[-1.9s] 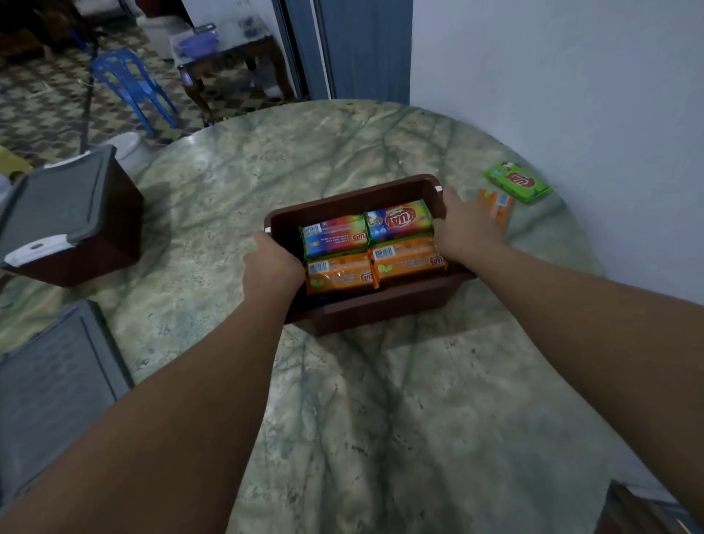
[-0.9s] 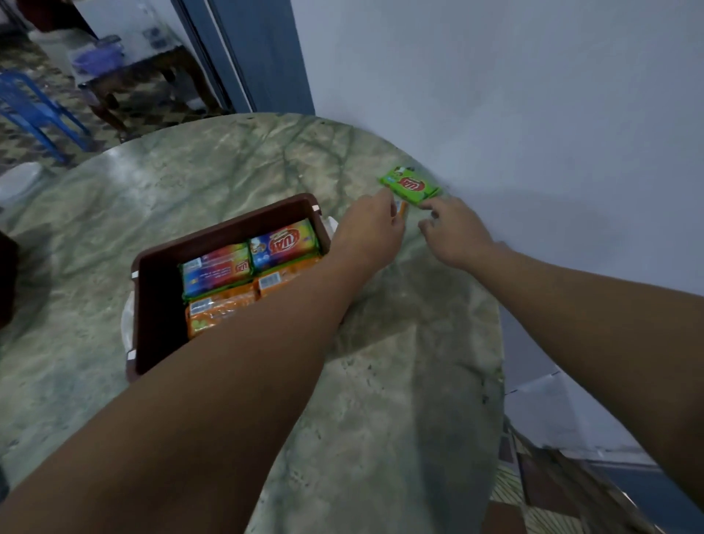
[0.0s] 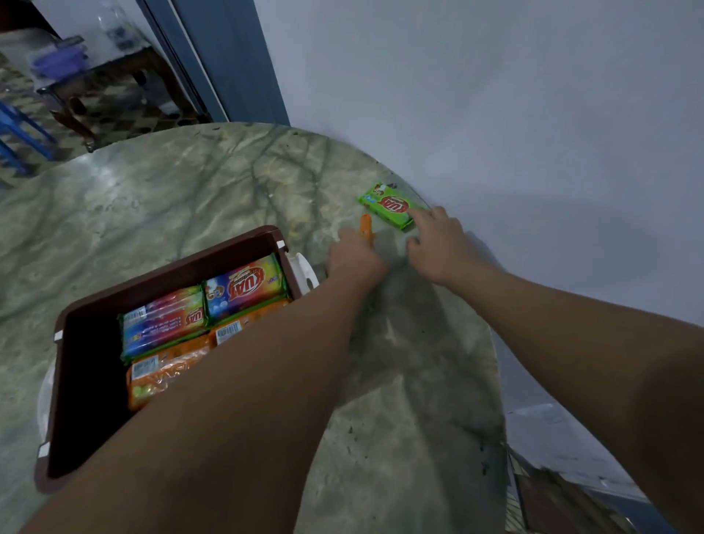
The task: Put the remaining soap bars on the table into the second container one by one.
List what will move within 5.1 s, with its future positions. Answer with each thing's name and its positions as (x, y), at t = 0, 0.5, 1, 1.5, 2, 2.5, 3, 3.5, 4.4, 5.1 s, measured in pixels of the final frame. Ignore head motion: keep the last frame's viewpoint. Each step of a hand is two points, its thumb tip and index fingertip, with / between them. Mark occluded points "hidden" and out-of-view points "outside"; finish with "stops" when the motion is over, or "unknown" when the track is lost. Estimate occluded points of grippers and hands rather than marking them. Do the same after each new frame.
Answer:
orange soap bar: (366, 229) (341, 233) (353, 229) (258, 206) (93, 318) (151, 375) (177, 375) outside stops
green soap bar: (391, 205) (391, 208) (393, 243) (341, 217) (190, 304) (218, 345) (228, 343) outside stops
brown plastic container: (176, 347) (176, 347) (176, 347) (176, 347) (176, 347) (176, 347) (176, 347) (195, 358) (192, 411) (160, 490)
left hand: (380, 237)/(352, 241) (358, 236)/(348, 242) (368, 241)/(343, 244) (297, 216)/(292, 215) (146, 306)/(130, 293) (172, 388)/(178, 321) (195, 378)/(204, 337) (97, 372)/(64, 359) (82, 402)/(75, 383) (65, 439)/(63, 408)
right hand: (413, 239)/(413, 213) (391, 249)/(397, 222) (377, 266)/(411, 237) (319, 235)/(371, 201) (204, 330)/(246, 244) (271, 345)/(230, 297) (257, 344)/(230, 302) (285, 289)/(300, 267) (305, 348)/(304, 310) (306, 436)/(309, 384)

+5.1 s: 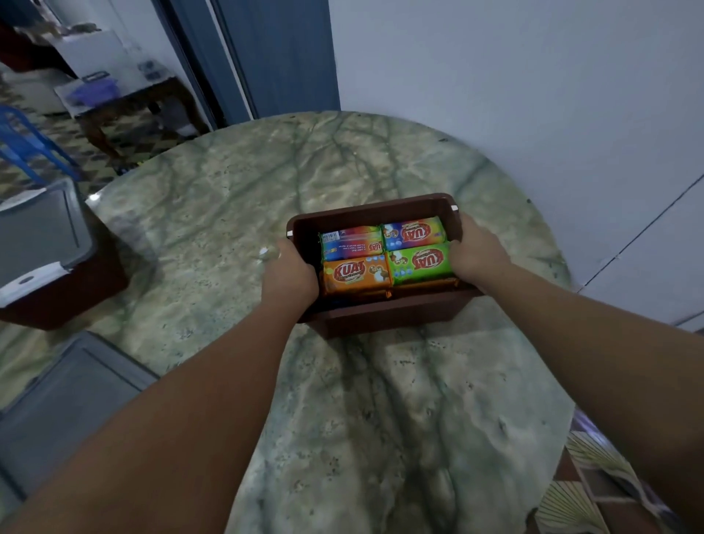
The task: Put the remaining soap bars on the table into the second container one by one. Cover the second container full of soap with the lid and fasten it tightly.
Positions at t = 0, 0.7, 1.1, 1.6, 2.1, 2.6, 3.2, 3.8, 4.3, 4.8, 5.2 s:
brown plastic container: (383, 269) (355, 317) (347, 341) (300, 399) (271, 438) (225, 472) (190, 505) outside stops
gray plastic lid: (66, 407) (66, 407) (66, 407) (66, 407) (66, 407) (66, 407) (66, 407) (66, 407) (66, 407) (60, 433) (69, 416)
left hand: (298, 266)/(289, 253) (282, 290)/(278, 270) (275, 303)/(268, 279) (244, 337)/(244, 307) (221, 360)/(220, 343) (199, 380)/(205, 355) (187, 395)/(185, 370) (97, 320)/(95, 322) (70, 351)/(65, 341) (70, 384)/(63, 350) (72, 336)/(96, 346)
right hand: (456, 243)/(448, 221) (455, 302)/(461, 275) (449, 325)/(451, 295) (426, 399)/(438, 359) (410, 435)/(420, 390) (373, 484)/(394, 435) (341, 516)/(385, 478) (134, 355)/(175, 325) (98, 370)/(132, 347) (130, 447)/(176, 417) (112, 421)/(167, 406)

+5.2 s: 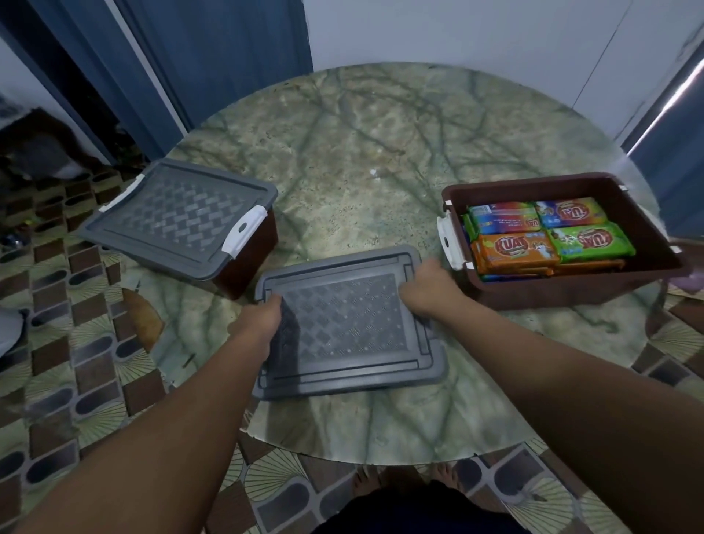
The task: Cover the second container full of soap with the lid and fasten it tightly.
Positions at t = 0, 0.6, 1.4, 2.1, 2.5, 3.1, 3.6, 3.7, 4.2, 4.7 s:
gray plastic lid: (347, 323) (387, 262) (564, 222) (570, 229) (566, 233) (540, 242) (560, 240) (562, 239) (564, 240) (553, 243)
left hand: (272, 287)/(263, 313) (305, 241)/(298, 262) (469, 194)/(439, 225) (492, 206)/(438, 220) (492, 207)/(458, 234) (436, 231)/(440, 239) (468, 228)/(450, 234) (473, 226)/(451, 233) (466, 229)/(449, 232) (465, 219)/(424, 220)
right hand: (406, 290)/(431, 266) (451, 206)/(461, 197) (626, 189)/(626, 187) (631, 191)/(625, 193) (632, 192)/(625, 193) (627, 199)/(621, 199) (629, 201)/(647, 190) (628, 203)/(659, 191) (644, 196)/(643, 208) (612, 203)/(617, 219)

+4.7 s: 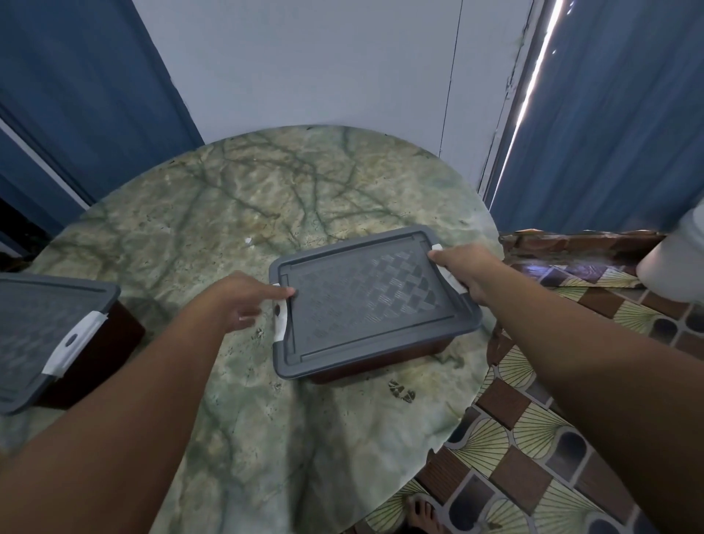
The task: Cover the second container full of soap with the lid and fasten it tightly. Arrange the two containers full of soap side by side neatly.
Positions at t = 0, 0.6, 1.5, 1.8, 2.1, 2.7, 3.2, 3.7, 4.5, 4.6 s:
brown plastic container: (382, 363) (380, 364) (323, 358) (324, 343) (318, 311) (311, 261) (310, 259) (283, 254) stops
gray plastic lid: (371, 301) (368, 305) (314, 280) (314, 268) (307, 245) (300, 203) (298, 201) (291, 199) stops
brown container with gray lid and white latches: (55, 341) (55, 341) (55, 341) (55, 341) (55, 341) (55, 341) (55, 341) (55, 341) (9, 340) (16, 339)
left hand: (296, 290)/(271, 292) (318, 250)/(307, 262) (259, 273)/(258, 293) (256, 266)/(255, 285) (250, 243)/(251, 262) (250, 202)/(251, 220) (249, 199)/(247, 217) (195, 220)/(189, 234) outside outside
right hand: (425, 251)/(439, 261) (418, 244)/(420, 257) (359, 251)/(362, 256) (355, 239)/(356, 241) (344, 217)/(347, 223) (330, 179)/(335, 187) (330, 178)/(339, 186) (252, 204)/(256, 191) (64, 304)/(73, 285) (69, 305)/(78, 287)

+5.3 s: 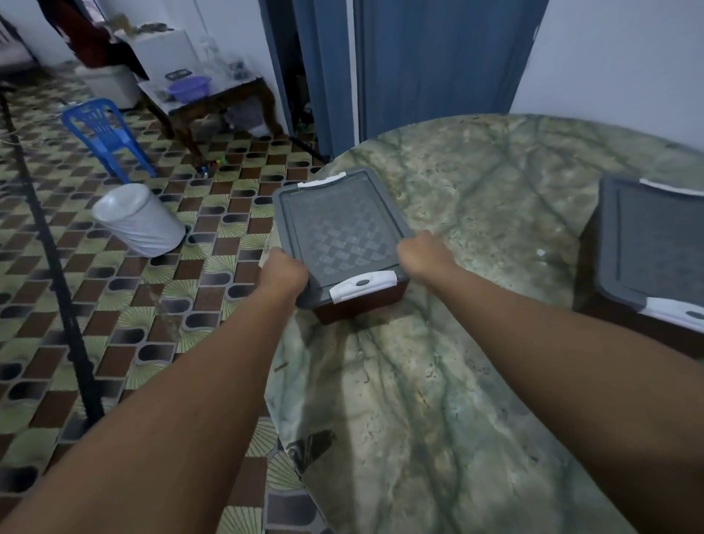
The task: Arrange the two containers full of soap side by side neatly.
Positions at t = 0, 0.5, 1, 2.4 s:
brown container with gray lid and white latches: (341, 238) (353, 236) (430, 253) (494, 216)
left hand: (297, 261)/(293, 258) (300, 246)/(294, 251) (371, 252)/(364, 259) (441, 204)/(433, 212)
right hand: (406, 247)/(414, 243) (410, 240)/(417, 250) (492, 282)/(496, 298) (553, 240)/(552, 259)

